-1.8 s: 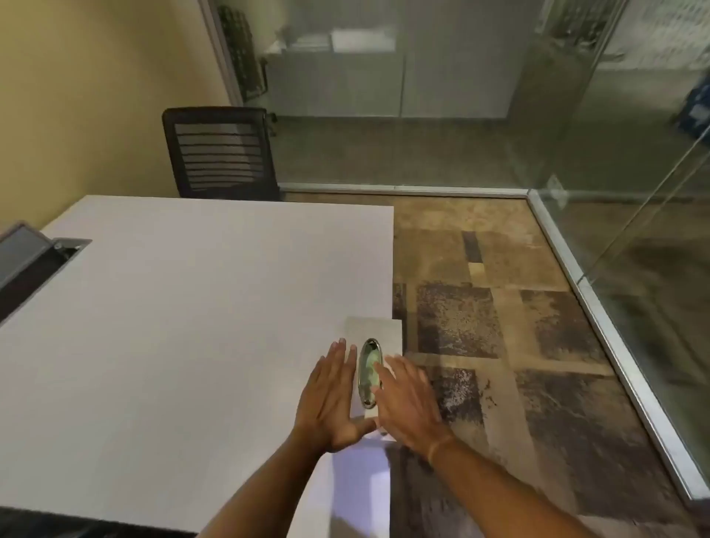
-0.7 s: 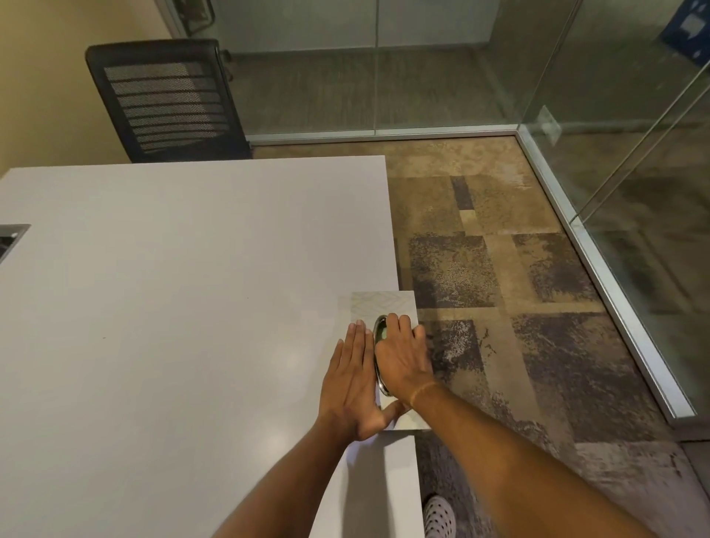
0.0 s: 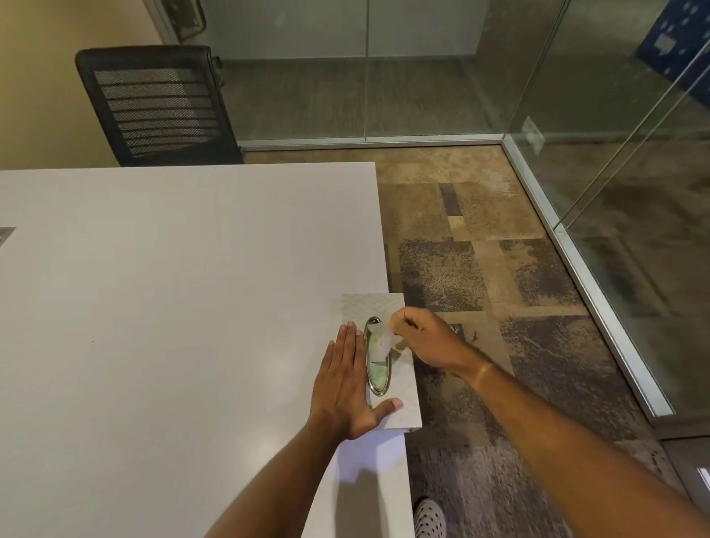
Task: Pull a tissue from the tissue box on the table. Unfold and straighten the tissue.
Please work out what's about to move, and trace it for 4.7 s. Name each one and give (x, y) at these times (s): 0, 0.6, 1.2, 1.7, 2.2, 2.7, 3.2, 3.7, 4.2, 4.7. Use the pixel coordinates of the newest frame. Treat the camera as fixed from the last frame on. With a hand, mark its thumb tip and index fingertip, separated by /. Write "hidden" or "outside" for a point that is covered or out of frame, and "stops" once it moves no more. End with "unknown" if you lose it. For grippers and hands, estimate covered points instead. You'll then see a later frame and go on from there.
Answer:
white tissue: (383, 343) (406, 313) (447, 276) (450, 279) (465, 266) (465, 266) (463, 276) (462, 273) (475, 284) (504, 298)
left hand: (402, 397)/(362, 330) (403, 388)/(365, 320) (419, 268)/(422, 281) (423, 244)/(423, 248) (431, 249)/(425, 248) (419, 240)/(418, 261) (416, 243)/(412, 251) (416, 218)/(407, 223) (424, 231)/(417, 235) (466, 318)/(456, 321)
right hand: (390, 322)/(390, 337) (435, 275)/(422, 285) (469, 234)/(465, 238) (465, 256)/(462, 260) (502, 231)/(504, 204) (519, 227)/(501, 228) (522, 234)/(510, 237) (519, 224)/(494, 237) (539, 229)/(497, 254) (567, 242)/(526, 256)

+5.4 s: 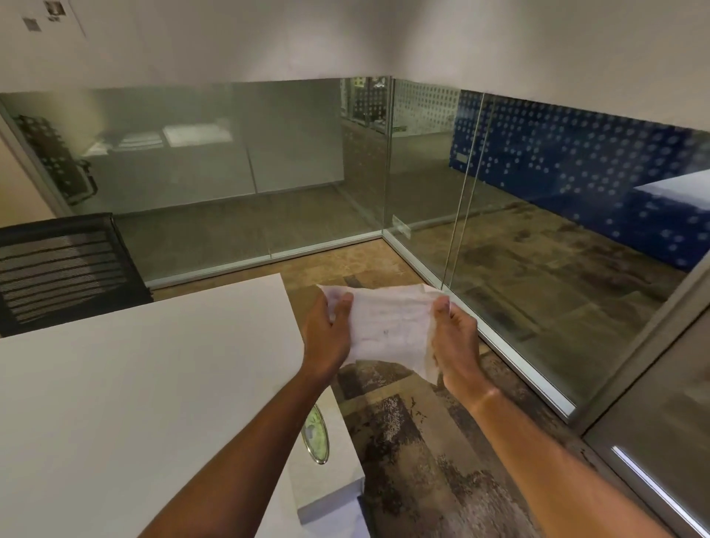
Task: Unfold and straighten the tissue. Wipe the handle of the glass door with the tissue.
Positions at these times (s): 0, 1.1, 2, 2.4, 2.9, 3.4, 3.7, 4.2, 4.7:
white tissue: (388, 327) outside outside outside outside outside outside outside outside
left hand: (345, 293)/(342, 291) outside/(668, 282) outside outside outside outside outside outside outside
right hand: (441, 296)/(422, 317) outside outside outside outside outside outside outside outside

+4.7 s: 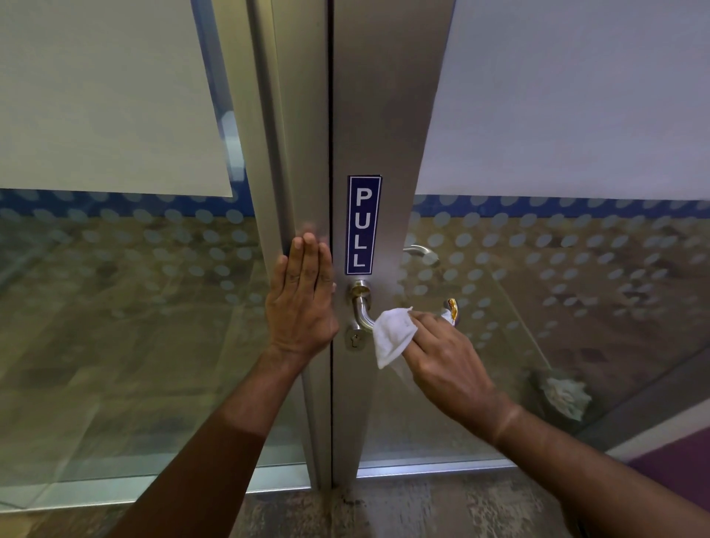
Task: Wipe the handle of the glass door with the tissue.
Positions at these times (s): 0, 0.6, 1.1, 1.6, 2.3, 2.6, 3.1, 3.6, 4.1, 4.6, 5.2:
white tissue: (393, 334) (450, 328) (458, 322) (457, 374) (383, 377) (376, 325) (345, 281) (348, 282) (358, 296) (371, 310) (390, 330)
right hand: (408, 334)/(397, 323) (454, 323)/(449, 311) (470, 328)/(453, 314) (462, 363)/(441, 361) (388, 376)/(372, 377) (402, 342)/(386, 318) (351, 306)/(358, 298) (364, 318)/(358, 286) (374, 291)/(365, 294) (374, 304)/(371, 310) (405, 293)/(397, 273)

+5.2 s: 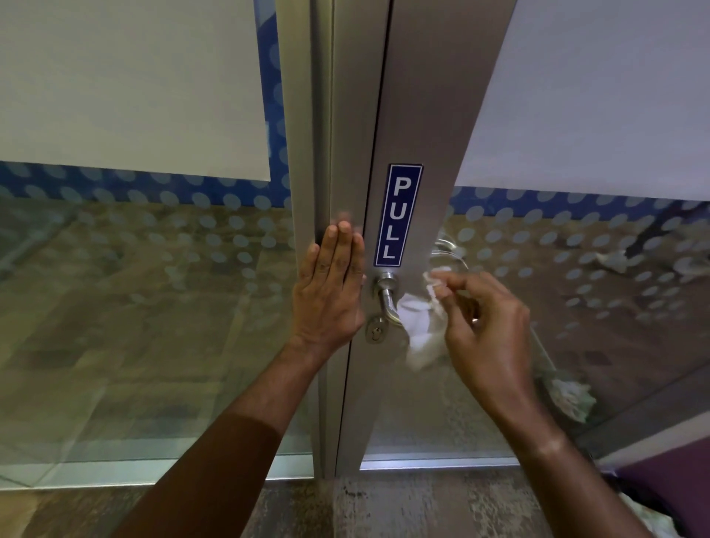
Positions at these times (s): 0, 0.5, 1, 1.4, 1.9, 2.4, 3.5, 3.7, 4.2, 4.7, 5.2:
white tissue: (423, 325) (372, 325) (367, 286) (364, 328) (410, 318) (393, 300) (389, 306) (388, 319) (414, 339) (401, 295) (382, 293)
right hand: (439, 288)/(432, 267) (385, 338)/(376, 325) (373, 308)/(380, 288) (372, 341)/(370, 337) (401, 327)/(403, 321) (379, 309)/(391, 297) (375, 316)/(385, 309) (385, 324)/(392, 313) (404, 350)/(405, 323) (407, 293)/(399, 282) (377, 308)/(376, 304)

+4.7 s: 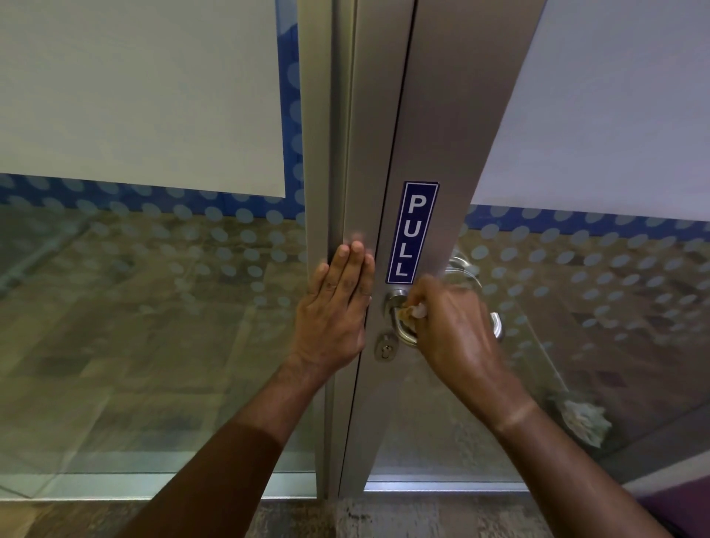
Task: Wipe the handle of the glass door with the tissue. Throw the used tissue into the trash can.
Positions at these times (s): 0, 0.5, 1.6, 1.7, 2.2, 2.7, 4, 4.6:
white tissue: (414, 313) (394, 310) (481, 308) (488, 303) (528, 347) (626, 367) outside outside
left hand: (363, 294)/(367, 250) (360, 291)/(362, 248) (364, 289)/(365, 248) (363, 289)/(364, 247) (367, 296)/(360, 245) (497, 340)/(500, 270) outside outside
right hand: (419, 310)/(411, 299) (389, 325)/(387, 321) (489, 322)/(479, 324) (493, 318)/(480, 318) (532, 343)/(525, 327) (622, 377)/(646, 341) outside outside

